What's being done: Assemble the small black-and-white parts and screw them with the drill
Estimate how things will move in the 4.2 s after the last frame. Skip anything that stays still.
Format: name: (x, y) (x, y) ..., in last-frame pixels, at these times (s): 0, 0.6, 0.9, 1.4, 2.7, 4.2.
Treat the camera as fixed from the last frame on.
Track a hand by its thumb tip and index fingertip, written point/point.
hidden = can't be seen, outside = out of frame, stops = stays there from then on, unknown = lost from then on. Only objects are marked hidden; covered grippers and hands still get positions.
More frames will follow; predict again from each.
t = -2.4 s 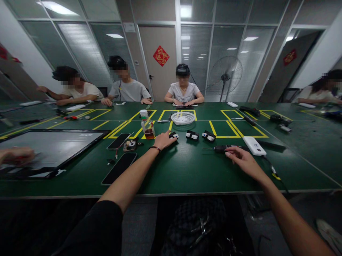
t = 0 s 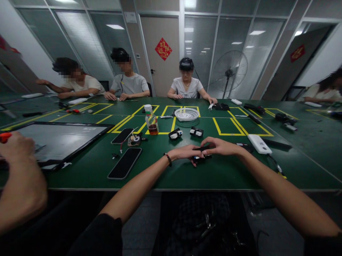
black-and-white plastic part: (201, 154) (191, 141) (188, 142) (183, 138) (185, 144) (186, 145)
black cordless drill: (243, 149) (243, 149) (238, 150) (244, 135) (238, 163) (237, 166)
left hand: (204, 156)/(207, 156) (191, 143)/(193, 143) (189, 143)/(191, 141) (185, 139)/(186, 137) (189, 147)/(183, 138) (191, 149)/(184, 138)
right hand: (206, 153)/(202, 147) (243, 142)/(250, 137) (246, 162)/(251, 159) (248, 153)/(251, 146) (234, 171)/(227, 171) (232, 172)/(225, 173)

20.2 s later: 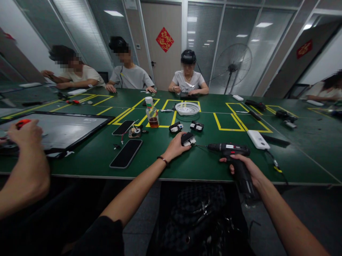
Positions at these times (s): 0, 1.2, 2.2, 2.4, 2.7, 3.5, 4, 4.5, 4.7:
black-and-white plastic part: (188, 139) (186, 137) (184, 135) (185, 135) (184, 134) (182, 135) stops
black cordless drill: (233, 150) (230, 144) stops
left hand: (191, 147)/(188, 133) (187, 137)/(185, 133) (184, 136)/(181, 131) (185, 137)/(182, 131) (185, 137)/(181, 132) (182, 134)/(179, 131) (182, 134)/(182, 132) (177, 130)/(184, 133) (179, 130)/(184, 132)
right hand: (232, 156)/(224, 159) (230, 144)/(238, 147) (191, 143)/(190, 142) (190, 141)/(191, 139) (190, 140)/(189, 135) (193, 141)/(189, 138) (191, 146)/(189, 143) stops

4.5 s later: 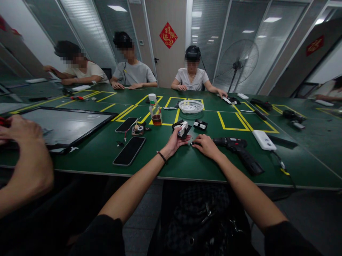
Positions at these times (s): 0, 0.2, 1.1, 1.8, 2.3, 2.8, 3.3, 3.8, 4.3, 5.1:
black-and-white plastic part: (183, 130) (185, 131) (192, 133) (191, 133) (191, 134) (193, 134) (193, 135) (191, 136) stops
left hand: (181, 128)/(188, 131) (183, 129)/(187, 130) (193, 138)/(191, 135) (194, 138)/(190, 134) (194, 140)/(189, 133) (195, 139)/(194, 135) (193, 137)/(193, 136) (192, 136)/(193, 137) (193, 136)/(194, 137) (194, 138)/(192, 134)
right hand: (194, 146)/(193, 143) (195, 143)/(193, 142) (197, 135)/(197, 133) (198, 135)/(197, 134) (197, 137)/(197, 135) (198, 137)/(197, 137) (197, 138)/(196, 137) (197, 137)/(195, 136) (197, 138)/(196, 136) (197, 139)/(194, 133)

